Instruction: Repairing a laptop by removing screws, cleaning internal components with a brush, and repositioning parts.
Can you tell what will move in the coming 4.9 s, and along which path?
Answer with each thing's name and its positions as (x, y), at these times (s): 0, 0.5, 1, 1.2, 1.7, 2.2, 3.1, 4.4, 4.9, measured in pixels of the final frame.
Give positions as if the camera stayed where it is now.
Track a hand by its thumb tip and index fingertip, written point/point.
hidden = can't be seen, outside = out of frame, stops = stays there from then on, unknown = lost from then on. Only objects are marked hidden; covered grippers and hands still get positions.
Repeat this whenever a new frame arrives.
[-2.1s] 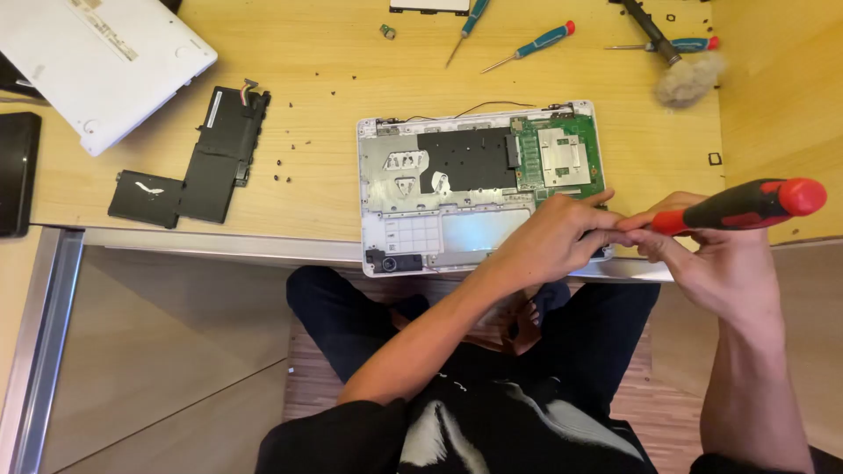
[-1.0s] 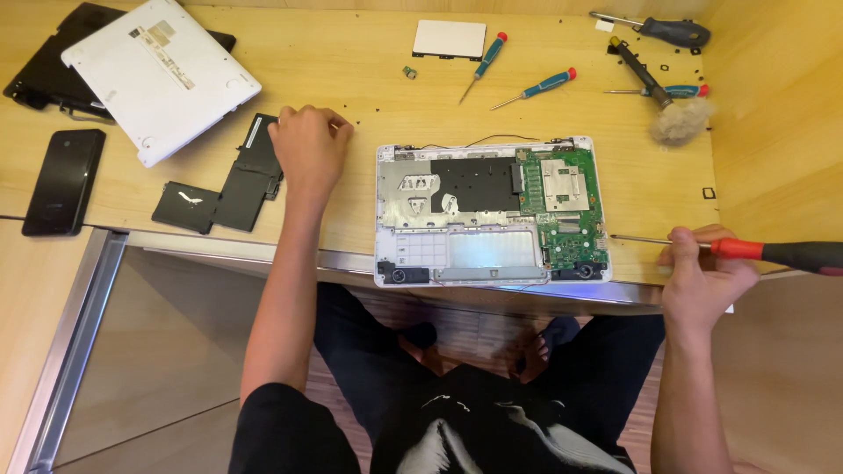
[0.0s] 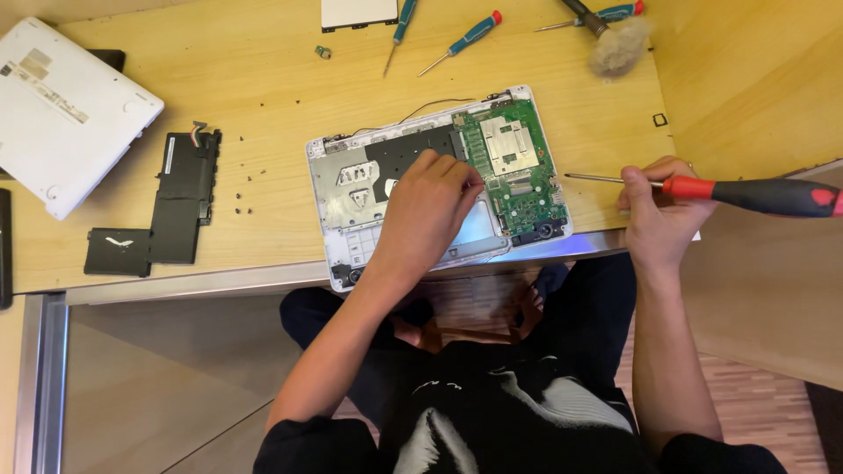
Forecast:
large red and black screwdriver: (709, 190) (700, 189) (696, 190) (697, 190) (692, 188) (692, 161) (573, 105) (594, 107) (583, 119)
left hand: (480, 187)/(470, 189) (500, 219)/(494, 228) (460, 171)/(456, 170) (462, 160)/(457, 166) (459, 173)/(459, 172) (454, 170)/(461, 172) (458, 175)/(456, 167) (337, 146)/(337, 148) (213, 143)/(233, 144)
right hand: (631, 165)/(647, 187) (623, 165)/(637, 187) (621, 165)/(635, 185) (621, 165)/(634, 185) (617, 163)/(630, 184) (602, 141)/(608, 156) (510, 123)/(512, 144) (531, 102)/(533, 112) (525, 105)/(526, 114)

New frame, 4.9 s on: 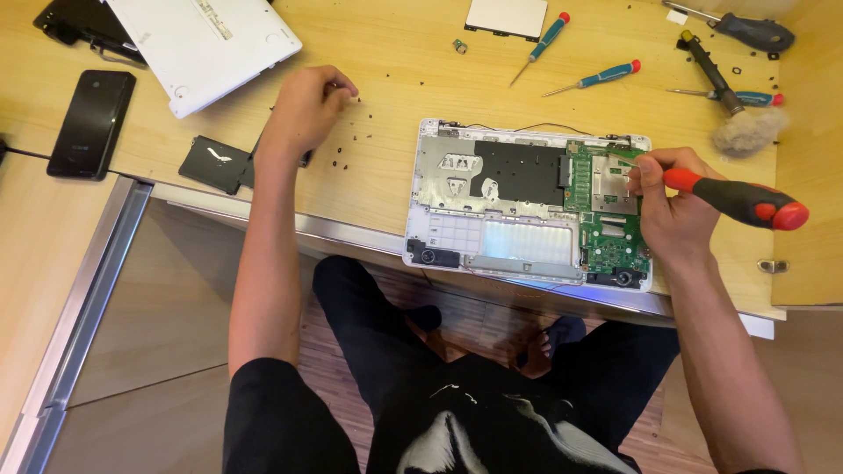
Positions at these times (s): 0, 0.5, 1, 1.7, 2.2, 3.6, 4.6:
large red and black screwdriver: (701, 187) (697, 188) (697, 188) (693, 190) (694, 187) (689, 191) (720, 202)
left hand: (340, 92)/(354, 100) (338, 95)/(354, 102) (342, 85)/(352, 96) (336, 101)/(348, 110) (332, 117)/(351, 115) (355, 122)/(357, 126) (574, 227)/(560, 219)
right hand: (648, 156)/(641, 164) (646, 157)/(640, 165) (644, 157)/(640, 166) (645, 156)/(639, 169) (643, 156)/(640, 166) (640, 157)/(636, 170) (684, 156)/(674, 156)

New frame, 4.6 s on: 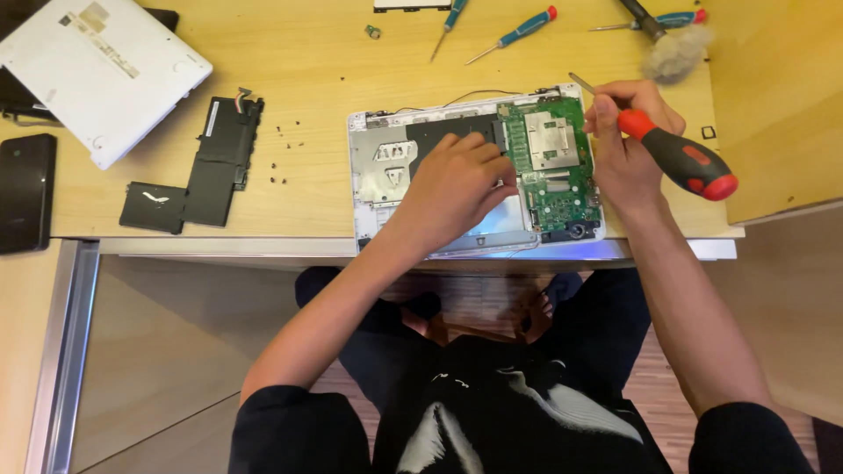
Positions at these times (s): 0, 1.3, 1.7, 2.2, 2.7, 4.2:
large red and black screwdriver: (649, 134) (643, 117) (620, 119) (639, 119) (659, 121) (543, 87)
left hand: (517, 190)/(503, 185) (497, 165)/(498, 162) (501, 167)/(501, 158) (489, 163)/(492, 175) (496, 134)/(498, 141) (507, 154)/(512, 146)
right hand: (603, 95)/(598, 96) (572, 116)/(558, 129) (555, 124)/(544, 142) (575, 121)/(555, 141) (589, 118)/(573, 133) (502, 133)/(519, 143)

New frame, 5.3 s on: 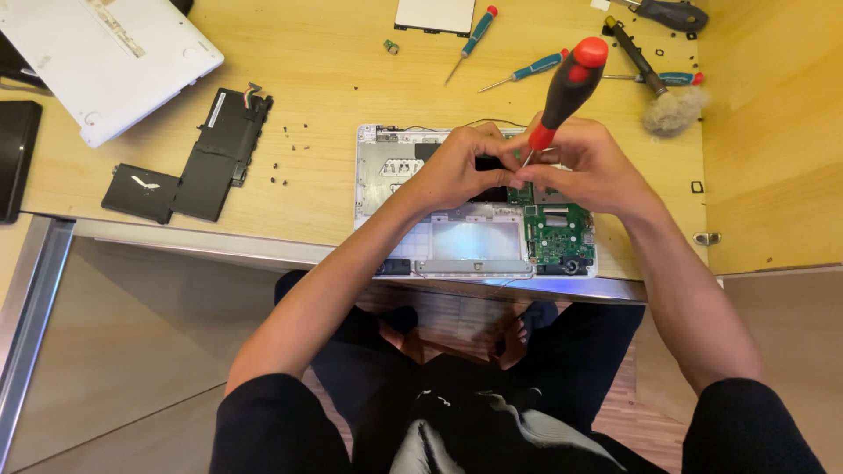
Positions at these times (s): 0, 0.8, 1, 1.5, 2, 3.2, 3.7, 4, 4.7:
large red and black screwdriver: (552, 118) (572, 123) (560, 140) (588, 133) (675, 92) (705, 89) (728, 88) (757, 168) (706, 178)
left hand: (524, 187)/(523, 179) (524, 183)/(528, 180) (529, 190)/(522, 176) (530, 187)/(530, 180) (352, 95)/(349, 106) (572, 192)/(575, 199) (569, 210)/(568, 218) (568, 195)/(575, 192) (571, 192)/(558, 193)
right hand: (515, 182)/(512, 172) (518, 171)/(515, 164) (513, 174)/(514, 169) (520, 165)/(530, 168) (596, 94)/(602, 118) (630, 77)/(631, 98) (637, 83)/(640, 107) (662, 161)/(652, 185) (626, 172)/(623, 190)

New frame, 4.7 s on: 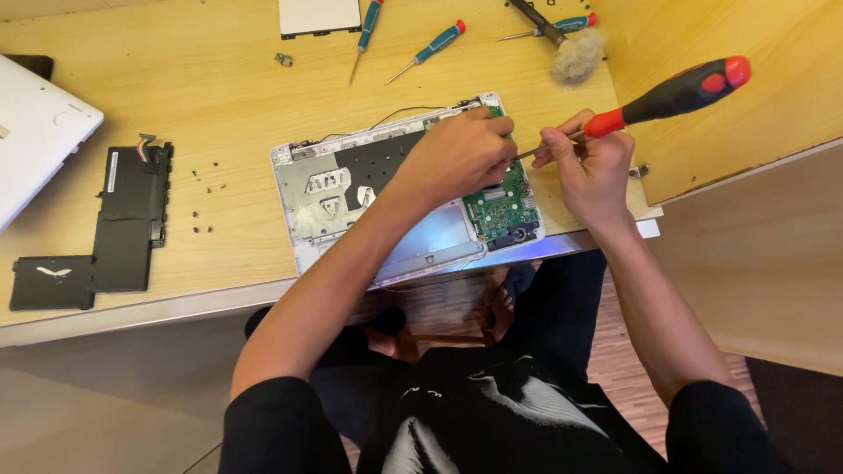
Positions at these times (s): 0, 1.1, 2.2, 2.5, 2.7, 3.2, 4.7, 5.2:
large red and black screwdriver: (622, 116) (617, 101) (563, 78) (571, 94) (577, 83) (560, 98) (564, 74) (631, 47)
left hand: (503, 161)/(491, 165) (504, 169)/(506, 160) (536, 157)/(523, 148) (533, 152)/(542, 156) (545, 153)/(532, 145) (540, 150)/(527, 148) (531, 148)/(520, 147) (544, 145)/(551, 126)
right hand: (547, 128)/(550, 147) (546, 120)/(549, 140) (514, 130)/(537, 134) (523, 135)/(521, 137) (513, 132)/(534, 125) (512, 138)/(535, 132) (515, 118)/(538, 128) (576, 100)/(566, 115)

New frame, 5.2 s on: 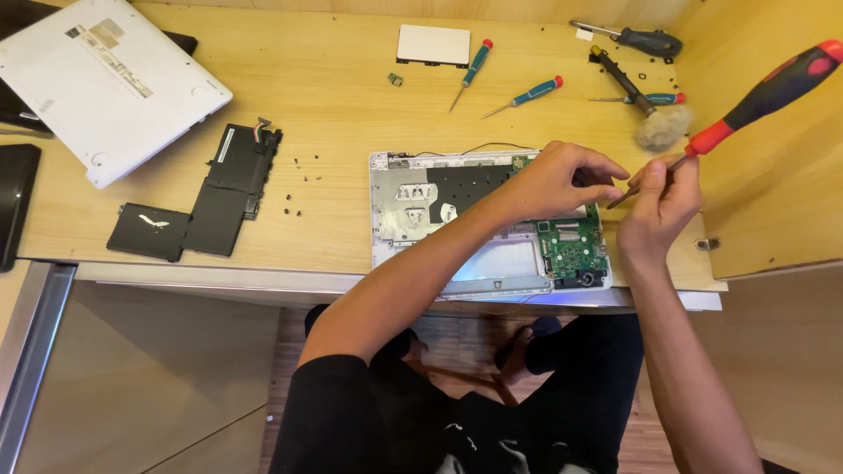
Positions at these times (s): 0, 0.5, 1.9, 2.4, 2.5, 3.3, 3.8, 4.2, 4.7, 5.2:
large red and black screwdriver: (724, 126) (656, 122) (649, 121) (644, 121) (645, 123) (699, 129) (698, 121) (640, 130) (653, 132) (652, 129)
left hand: (622, 197)/(631, 181) (495, 66)/(512, 61) (571, 155)/(573, 157) (561, 177)/(574, 161) (561, 180)/(576, 161) (566, 182)/(596, 154) (528, 17)/(529, 24) (522, 29)/(519, 22) (595, 143)/(593, 141) (581, 163)/(578, 159)
right hand: (662, 163)/(647, 175) (631, 161)/(631, 192) (623, 165)/(618, 189) (620, 165)/(614, 190) (620, 165)/(615, 191) (662, 168)/(643, 193) (655, 170)/(650, 194) (630, 173)/(621, 189) (641, 177)/(631, 194) (640, 171)/(629, 193)

